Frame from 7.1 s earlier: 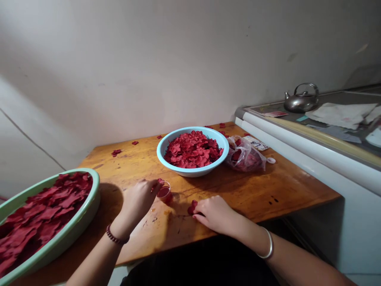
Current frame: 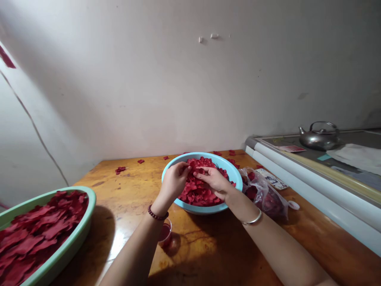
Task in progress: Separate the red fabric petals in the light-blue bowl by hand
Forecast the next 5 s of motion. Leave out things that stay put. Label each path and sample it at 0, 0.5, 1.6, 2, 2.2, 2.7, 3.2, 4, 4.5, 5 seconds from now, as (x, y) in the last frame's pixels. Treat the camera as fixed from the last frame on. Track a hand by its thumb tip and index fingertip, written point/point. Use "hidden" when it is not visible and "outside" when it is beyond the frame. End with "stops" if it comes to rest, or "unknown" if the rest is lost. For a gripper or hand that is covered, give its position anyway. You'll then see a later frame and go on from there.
left hand: (189, 167)/(191, 170) (190, 166)/(191, 166) (188, 176)/(190, 173) (190, 183)/(187, 164) (199, 178)/(195, 166) (186, 165)/(187, 165) (191, 170)/(193, 162) (189, 167)/(189, 162) (201, 172)/(200, 168) (185, 167)/(189, 166)
right hand: (192, 173)/(192, 171) (197, 169)/(200, 167) (197, 174)/(194, 165) (195, 174)/(194, 167) (195, 173)/(194, 171) (195, 168)/(199, 167) (196, 173)/(193, 163) (200, 174)/(200, 169) (196, 167)/(202, 178) (194, 174)/(195, 169)

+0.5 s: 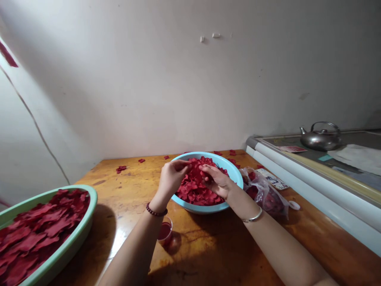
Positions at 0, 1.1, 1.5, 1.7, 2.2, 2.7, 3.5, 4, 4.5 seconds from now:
left hand: (190, 165)/(192, 165) (189, 175)/(190, 172) (191, 182)/(187, 164) (199, 177)/(195, 165) (187, 165)/(187, 165) (192, 169)/(194, 162) (190, 166)/(190, 161) (202, 171)/(201, 167) (186, 166)/(189, 166)
right hand: (198, 169)/(200, 167) (198, 173)/(195, 165) (196, 173)/(195, 167) (196, 172)/(195, 170) (196, 168)/(200, 166) (196, 172)/(194, 162) (201, 173)/(200, 168) (197, 166)/(203, 178) (195, 173)/(195, 169)

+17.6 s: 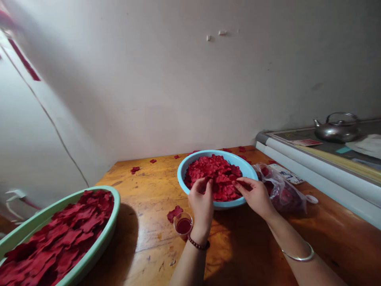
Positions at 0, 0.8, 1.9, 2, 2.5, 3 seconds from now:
small stack of red fabric petals: (236, 188) (231, 189) (251, 182) (253, 180) (296, 231) outside
left hand: (212, 180)/(211, 180) (216, 190)/(212, 171) (210, 183)/(213, 181) (209, 182)/(212, 182) (220, 186)/(216, 188) (211, 187)/(218, 180)
right hand: (231, 182)/(231, 183) (228, 186)/(224, 184) (244, 177)/(242, 178) (252, 178)/(249, 177) (294, 213)/(297, 226) outside

